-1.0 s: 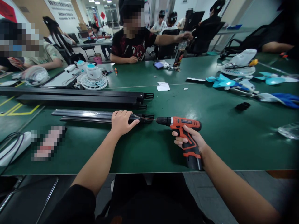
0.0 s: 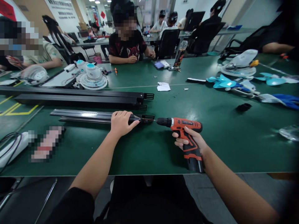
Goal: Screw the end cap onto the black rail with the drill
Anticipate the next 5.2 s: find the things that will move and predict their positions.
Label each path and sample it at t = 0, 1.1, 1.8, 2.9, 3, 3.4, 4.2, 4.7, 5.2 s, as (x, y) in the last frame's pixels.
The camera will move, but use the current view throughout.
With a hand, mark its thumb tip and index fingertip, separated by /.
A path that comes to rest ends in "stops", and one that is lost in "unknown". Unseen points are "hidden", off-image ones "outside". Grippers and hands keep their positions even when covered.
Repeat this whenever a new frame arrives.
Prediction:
left hand: (138, 120)/(133, 116) (138, 120)/(133, 116) (138, 120)/(133, 116) (135, 118)/(134, 115) (135, 118)/(134, 115) (134, 118)/(133, 115) (132, 116)/(133, 115) stops
right hand: (183, 128)/(176, 131) (183, 128)/(176, 130) (183, 135)/(177, 132) (181, 131)/(175, 129) stops

